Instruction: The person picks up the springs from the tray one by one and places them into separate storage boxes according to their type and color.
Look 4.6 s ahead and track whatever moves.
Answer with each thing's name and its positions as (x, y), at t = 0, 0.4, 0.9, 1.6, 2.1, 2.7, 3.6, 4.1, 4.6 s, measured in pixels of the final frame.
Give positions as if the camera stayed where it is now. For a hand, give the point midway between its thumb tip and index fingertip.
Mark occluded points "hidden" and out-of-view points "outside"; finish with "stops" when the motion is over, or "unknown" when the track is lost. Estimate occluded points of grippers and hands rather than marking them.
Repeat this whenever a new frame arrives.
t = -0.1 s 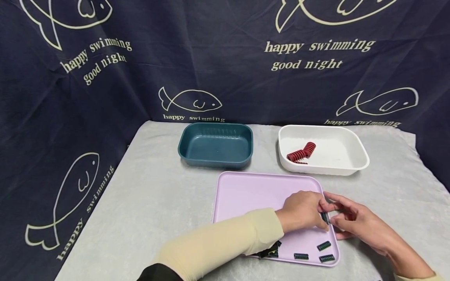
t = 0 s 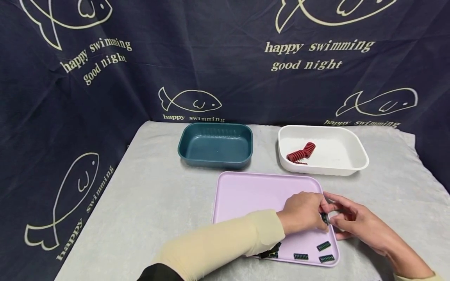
small dark green spring: (324, 219) (323, 216) (316, 211) hidden hidden hidden (216, 146) (221, 148) (221, 148)
left hand: (333, 223) (329, 219) (325, 215) (288, 169) (262, 144) (236, 134) (221, 141) (221, 139) (238, 141)

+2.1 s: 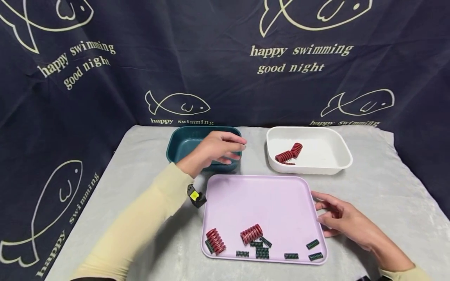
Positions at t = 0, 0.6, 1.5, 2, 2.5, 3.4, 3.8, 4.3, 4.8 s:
left hand: (250, 146) (224, 136) (211, 144) (210, 142) (226, 143) (232, 185) (218, 188) (211, 194) (213, 197)
right hand: (319, 207) (320, 207) (320, 207) (320, 207) (319, 206) (320, 205) (320, 206) (322, 205) (308, 202)

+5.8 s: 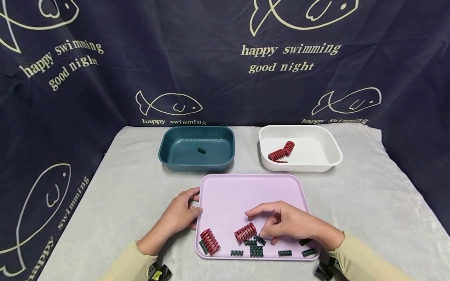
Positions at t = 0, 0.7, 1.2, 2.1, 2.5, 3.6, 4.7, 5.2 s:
large red spring: (245, 233) (245, 232) (256, 218) (290, 164) (301, 151) (307, 136) (298, 142) (298, 144)
right hand: (259, 227) (253, 232) (265, 217) (301, 164) (311, 150) (316, 136) (305, 142) (306, 142)

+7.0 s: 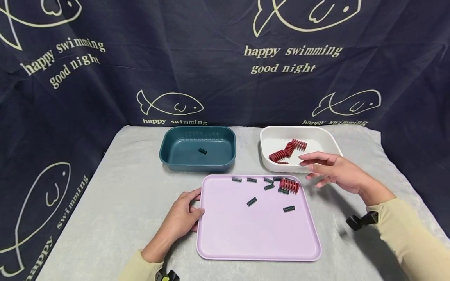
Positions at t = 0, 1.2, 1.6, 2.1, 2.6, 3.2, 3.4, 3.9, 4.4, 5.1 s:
large red spring: (290, 186) (290, 186) (289, 185) (291, 185) (297, 172) (305, 143) (305, 139) (304, 142) (305, 149) (303, 156)
right hand: (310, 163) (299, 182) (295, 185) (293, 187) (301, 173) (309, 145) (310, 139) (310, 141) (309, 148) (308, 154)

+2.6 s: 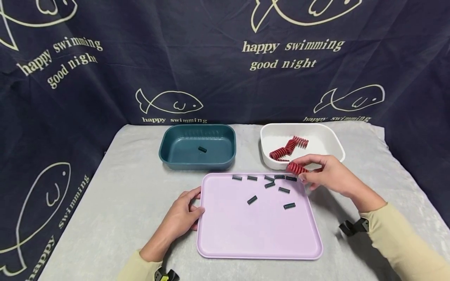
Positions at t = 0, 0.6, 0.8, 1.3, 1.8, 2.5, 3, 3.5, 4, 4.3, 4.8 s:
large red spring: (297, 170) (306, 140) (306, 137) (305, 140) (305, 147) (304, 153) (304, 158) stops
right hand: (301, 171) (309, 143) (311, 137) (311, 138) (311, 146) (309, 152) (314, 145) (315, 147) (322, 175) (321, 190) (313, 198)

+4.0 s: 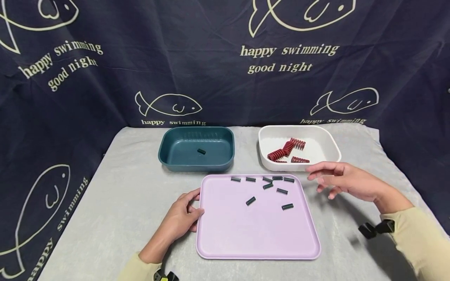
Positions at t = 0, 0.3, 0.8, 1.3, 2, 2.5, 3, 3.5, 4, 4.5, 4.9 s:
small dark green spring: (236, 179) (236, 179) (236, 179) (236, 179) (236, 179) (236, 179) (239, 182) (243, 185) (243, 187) (234, 171) (217, 149)
left hand: (207, 202) (207, 202) (206, 201) (210, 186) (234, 183) (241, 182) (244, 183) (247, 186) (247, 189) (238, 173) (221, 150)
right hand: (319, 175) (317, 191) (310, 198) (309, 200) stops

